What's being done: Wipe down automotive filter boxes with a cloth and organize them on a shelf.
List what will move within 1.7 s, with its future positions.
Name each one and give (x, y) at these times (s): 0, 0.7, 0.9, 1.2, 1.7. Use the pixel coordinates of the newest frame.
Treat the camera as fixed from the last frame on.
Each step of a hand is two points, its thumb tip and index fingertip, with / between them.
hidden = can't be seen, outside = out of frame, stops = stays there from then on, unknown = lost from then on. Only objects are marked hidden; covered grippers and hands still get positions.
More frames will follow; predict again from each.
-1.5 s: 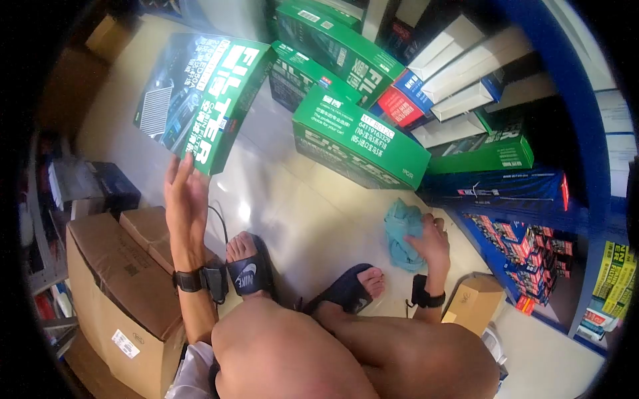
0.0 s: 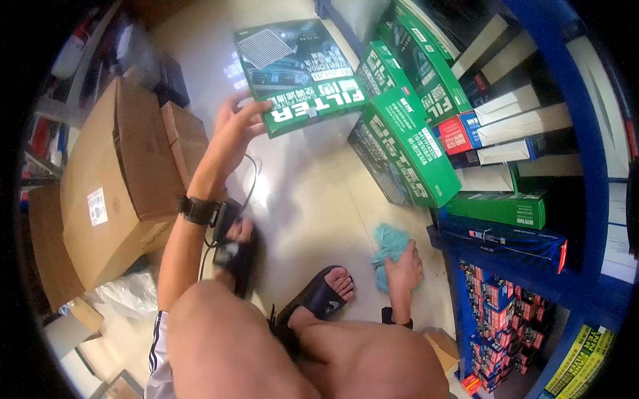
green filter box: (300, 75) (310, 183) (321, 182) (320, 158) (317, 152)
teal cloth: (390, 251) (390, 229) (375, 222) (370, 194) (358, 179)
left hand: (268, 102)/(256, 92) (266, 169)/(273, 152) (293, 164)/(309, 162) (286, 135)/(291, 147) (296, 161)/(297, 133)
right hand: (388, 258)/(411, 242) (386, 242)/(409, 210) (377, 237)/(403, 208) (371, 208)/(399, 183) (365, 197)/(377, 152)

